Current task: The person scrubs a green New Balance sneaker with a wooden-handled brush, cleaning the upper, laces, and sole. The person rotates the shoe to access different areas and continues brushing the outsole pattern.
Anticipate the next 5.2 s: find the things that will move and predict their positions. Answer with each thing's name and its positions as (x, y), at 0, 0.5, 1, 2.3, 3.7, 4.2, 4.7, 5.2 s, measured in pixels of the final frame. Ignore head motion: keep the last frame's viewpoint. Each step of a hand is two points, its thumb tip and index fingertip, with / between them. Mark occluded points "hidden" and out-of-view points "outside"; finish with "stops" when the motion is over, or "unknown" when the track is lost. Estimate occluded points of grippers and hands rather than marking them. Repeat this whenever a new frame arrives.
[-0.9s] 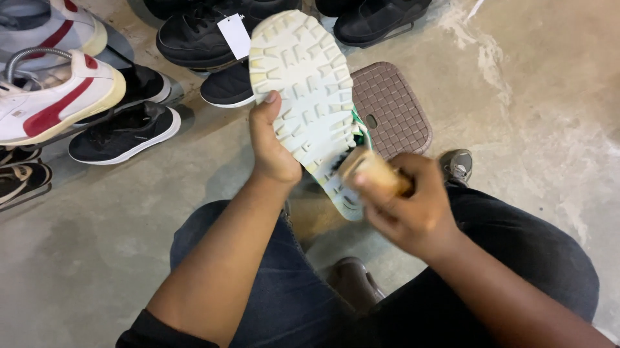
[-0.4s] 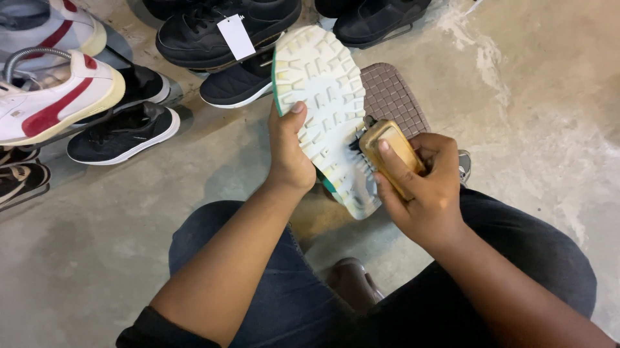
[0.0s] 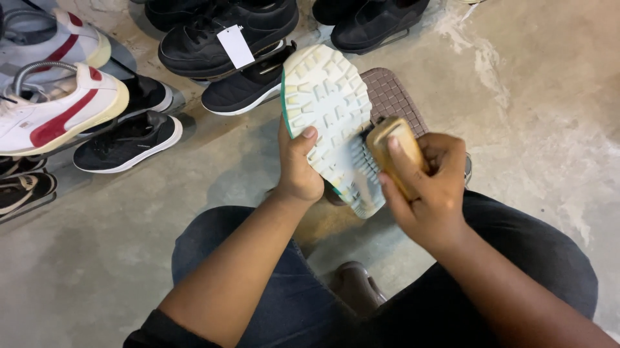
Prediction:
green sneaker with white lugged sole: (335, 130) (355, 136) (353, 149) (332, 160) (337, 141) (309, 122) (299, 114) (281, 109)
wooden brush with black bristles: (395, 153) (384, 173) (408, 149) (383, 198) (452, 141) (397, 183) (405, 152) (382, 178)
left hand: (326, 119)/(316, 68) (339, 147)/(333, 95) (340, 134)/(347, 83) (307, 98)/(352, 97) (309, 87)/(322, 94) (265, 90)/(281, 76) (248, 89)/(253, 71) (220, 79)/(235, 73)
right hand: (386, 173)/(390, 140) (377, 195)/(372, 174) (400, 164)/(406, 134) (382, 220)/(372, 207) (467, 142)/(482, 101) (397, 199)/(380, 159) (395, 160)/(392, 141) (378, 205)/(376, 185)

